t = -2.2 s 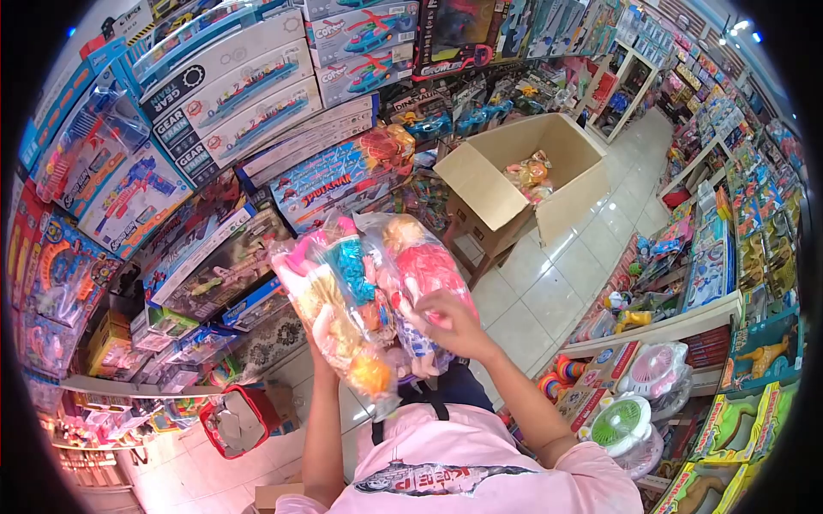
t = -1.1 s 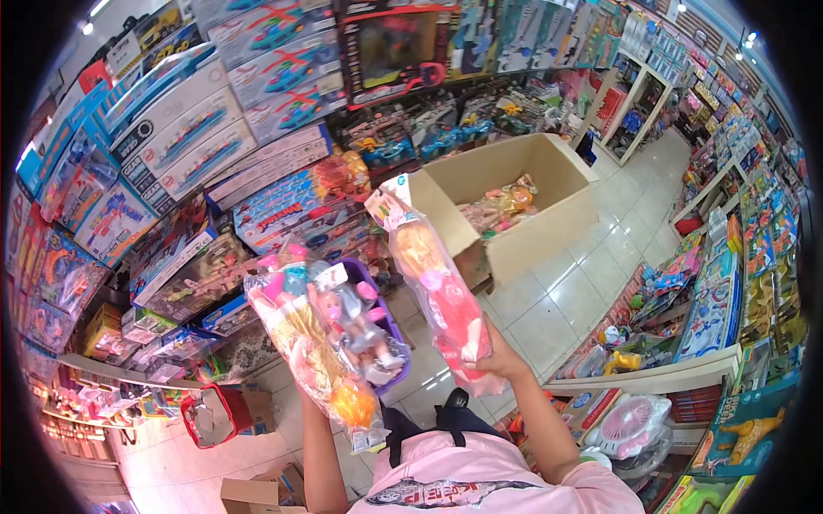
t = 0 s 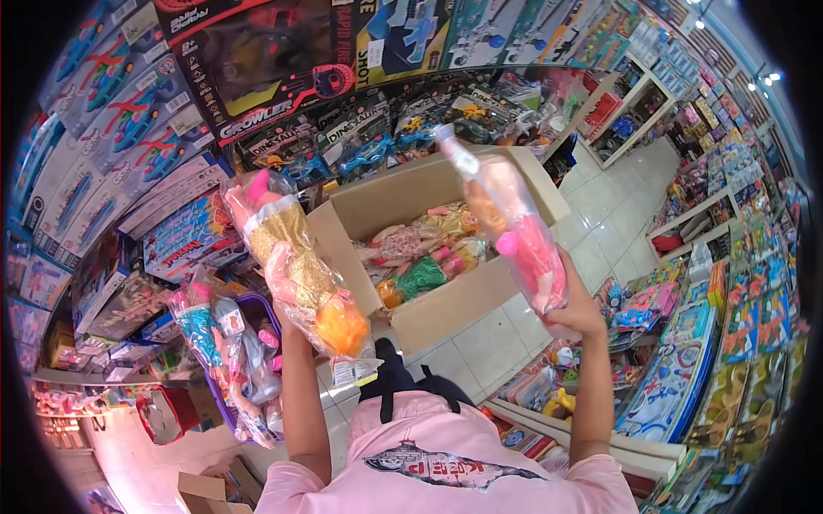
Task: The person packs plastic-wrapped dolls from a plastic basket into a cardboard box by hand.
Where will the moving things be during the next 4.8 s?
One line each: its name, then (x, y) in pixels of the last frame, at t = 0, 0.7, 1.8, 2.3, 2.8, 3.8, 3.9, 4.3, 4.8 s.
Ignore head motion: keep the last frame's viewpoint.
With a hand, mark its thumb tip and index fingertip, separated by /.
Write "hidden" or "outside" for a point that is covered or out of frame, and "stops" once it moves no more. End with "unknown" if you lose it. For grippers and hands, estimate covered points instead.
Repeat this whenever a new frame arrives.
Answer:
bagged doll in gold dress: (296, 267) (318, 280) (423, 185) (423, 226) (412, 230) (419, 240) stops
bagged blonde doll in red-pink outfit: (523, 247) (432, 261) (445, 259) stops
left hand: (287, 263)/(290, 245) (304, 274)/(300, 262) (380, 196)/(368, 177) (405, 253)/(380, 220) (389, 267)/(367, 232) (363, 348)/(365, 354) (373, 381)/(373, 385) (367, 445)/(368, 450) (321, 456)/(324, 456)
right hand: (544, 309)/(553, 243) (475, 264)/(433, 244) (479, 205)/(450, 172) (446, 230)/(434, 205) (438, 227)/(425, 205) (501, 300)/(505, 298) (485, 349)/(492, 338) (488, 397)/(495, 395) (438, 391)/(440, 390)

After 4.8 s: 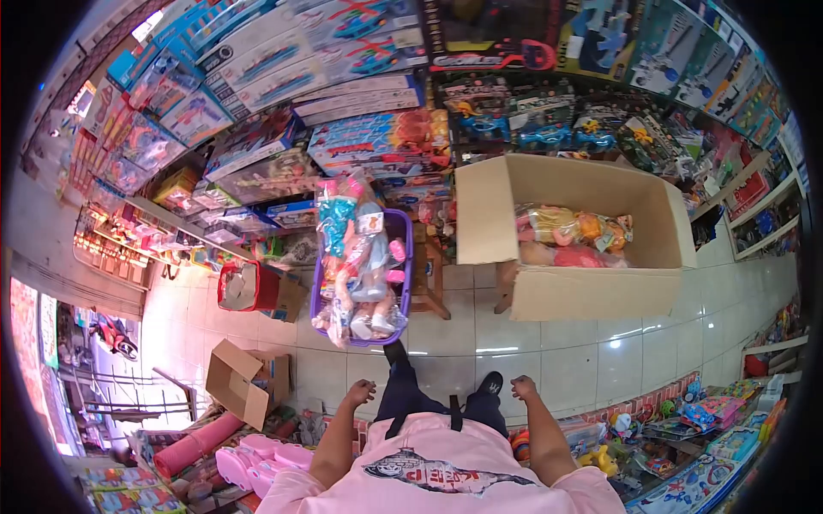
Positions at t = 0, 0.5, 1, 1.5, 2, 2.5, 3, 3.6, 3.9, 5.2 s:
bagged baby doll in blue floral skirt: (342, 290) (342, 290) (344, 282) (289, 282) (273, 293) (302, 286) (393, 313) (454, 325) (485, 262) (493, 212)
bagged doll in shiny teal dress: (336, 224) (336, 224) (336, 224) (336, 224) (339, 232) (371, 242) (564, 358) (626, 396) (656, 366) (574, 240)
left hand: (372, 382)/(374, 385) (296, 296)/(297, 293) (330, 291)/(333, 274) (272, 284)/(288, 274) (258, 296)/(263, 287) (282, 292)/(289, 282) (373, 320)/(378, 303) (433, 329)/(439, 310) (460, 260)/(471, 246) (496, 204)/(477, 199)
right hand: (510, 381)/(511, 382) (426, 301)/(427, 301) (336, 280)/(351, 266) (286, 281)/(297, 263) (338, 242)/(359, 243) (366, 268)/(373, 269) (564, 389)/(572, 360) (633, 428)/(635, 406) (657, 387)/(663, 370) (602, 243)/(584, 225)

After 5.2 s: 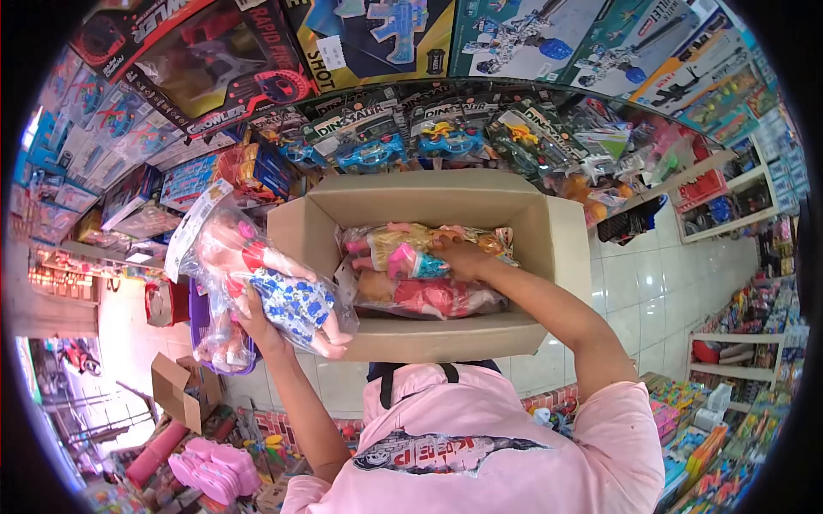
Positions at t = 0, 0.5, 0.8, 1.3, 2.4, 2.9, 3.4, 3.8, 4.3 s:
bagged baby doll in blue floral skirt: (273, 280) (294, 283) (327, 258) (407, 293) (395, 295) stops
left hand: (251, 289)/(248, 275) (277, 294)/(263, 279) (330, 266)/(297, 241) (406, 287)/(411, 265) (359, 287)/(356, 265) (332, 334)/(327, 327) (341, 424)/(338, 420) (309, 410)/(305, 410) (253, 391)/(257, 394)
right hand: (454, 275)/(431, 253) (454, 291)/(434, 261) (451, 232)/(442, 222) (433, 275)/(431, 230) (460, 261)/(475, 237) (468, 355)/(485, 351) (444, 422)/(452, 424) (432, 407)/(438, 412) (368, 401)/(374, 406)

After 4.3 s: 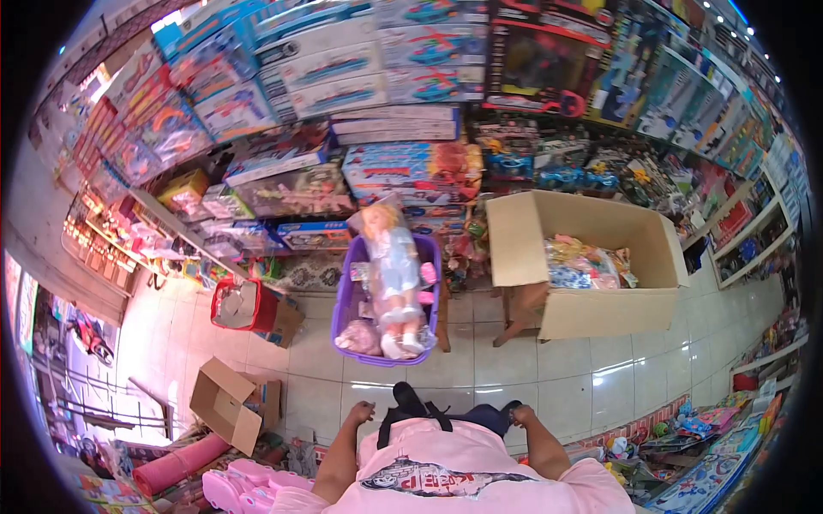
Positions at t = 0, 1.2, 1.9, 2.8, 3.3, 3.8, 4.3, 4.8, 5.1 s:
bagged blonde doll in light blue dress: (395, 267) (384, 272) (301, 317) (322, 318) (390, 321) (490, 321) (495, 246) (491, 235) (469, 258)
bagged blonde doll in orange floral dress: hidden hidden (372, 295) (378, 288) (524, 327) (644, 352) (687, 303) (656, 217) (601, 233)
left hand: (376, 402)/(374, 408) (354, 319)/(360, 309) (302, 335)/(291, 321) (323, 348)/(306, 330) (397, 365)/(380, 338) (496, 370)/(478, 338) (507, 284)/(501, 276) (490, 270)/(494, 273) (478, 293)/(483, 293)
right hand: (509, 409)/(511, 416) (394, 318)/(394, 310) (368, 331)/(375, 308) (384, 321)/(403, 295) (532, 381)/(525, 339) (630, 391)/(639, 355) (679, 324)/(681, 307) (669, 252)/(676, 220) (620, 252)/(614, 223)

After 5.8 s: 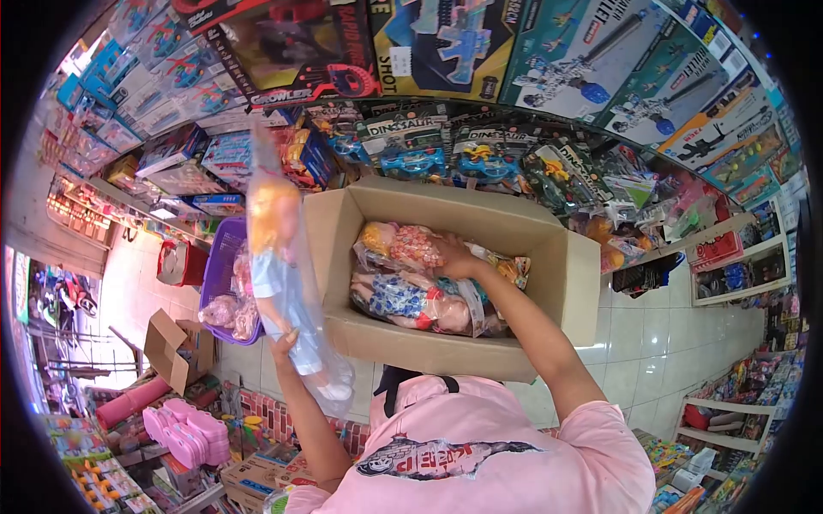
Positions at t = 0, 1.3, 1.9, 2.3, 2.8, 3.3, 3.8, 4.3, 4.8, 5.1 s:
bagged blonde doll in light blue dress: (285, 285) (456, 246) (444, 248) stops
bagged baby doll in white and pink dress: (220, 311) (220, 311) (220, 311) (220, 311) (220, 311) (220, 311) (220, 311) (220, 311) (220, 307) (198, 308)
left hand: (290, 333)/(288, 322) (446, 270)/(459, 226) (325, 245)/(321, 237) (345, 332)/(345, 326) (327, 387)/(324, 388) (295, 407)/(293, 406) (257, 392)/(259, 395) (189, 324)/(190, 319) (198, 324)/(204, 320) (182, 316)/(201, 320)
right hand: (434, 268)/(433, 237) (481, 262)/(490, 248) (509, 283)/(518, 272) (464, 376)/(475, 374) (434, 428)/(433, 434) (417, 441)/(419, 444) (373, 410)/(375, 413) (232, 326)/(233, 319) (205, 317)/(211, 305) (174, 325)/(176, 319)

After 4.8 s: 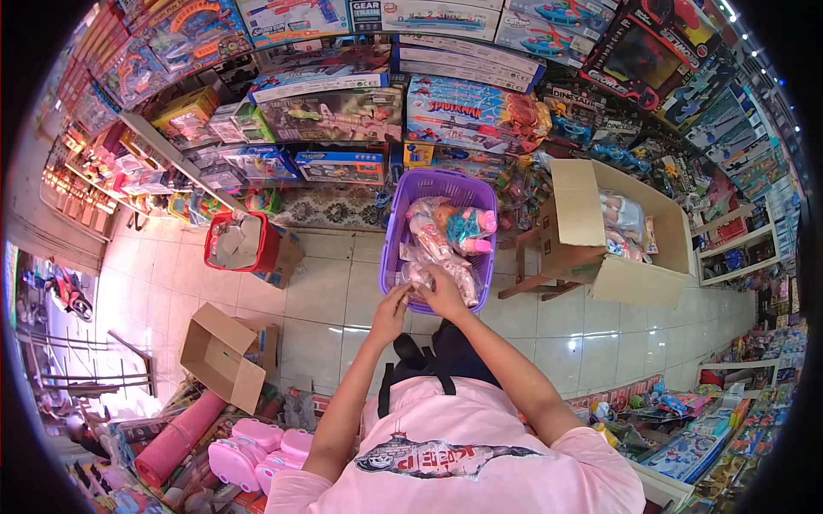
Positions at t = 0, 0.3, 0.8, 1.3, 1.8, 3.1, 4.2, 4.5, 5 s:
bagged baby doll in white and pink dress: (417, 275) (420, 271) (374, 279) (363, 306) (385, 291) (596, 251) (570, 204) (574, 205) (658, 221)
bagged baby doll in red floral dress: (458, 275) (458, 275) (458, 275) (437, 265) (476, 269) (675, 306) (633, 246) (631, 245) (678, 239)
left hand: (408, 297)/(412, 290) (398, 285)/(416, 290) (367, 293)/(374, 278) (368, 320)/(365, 306) (388, 304)/(384, 288) (621, 269)/(611, 251) (595, 208)/(584, 200) (604, 208)/(584, 197) (669, 232)/(658, 209)
right hand: (417, 286)/(424, 270) (445, 287)/(449, 278) (432, 308)/(430, 294) (445, 289)/(453, 271) (503, 310)/(507, 273) (682, 333)/(675, 309) (649, 249)/(641, 231) (646, 255)/(637, 230) (691, 222)/(693, 191)

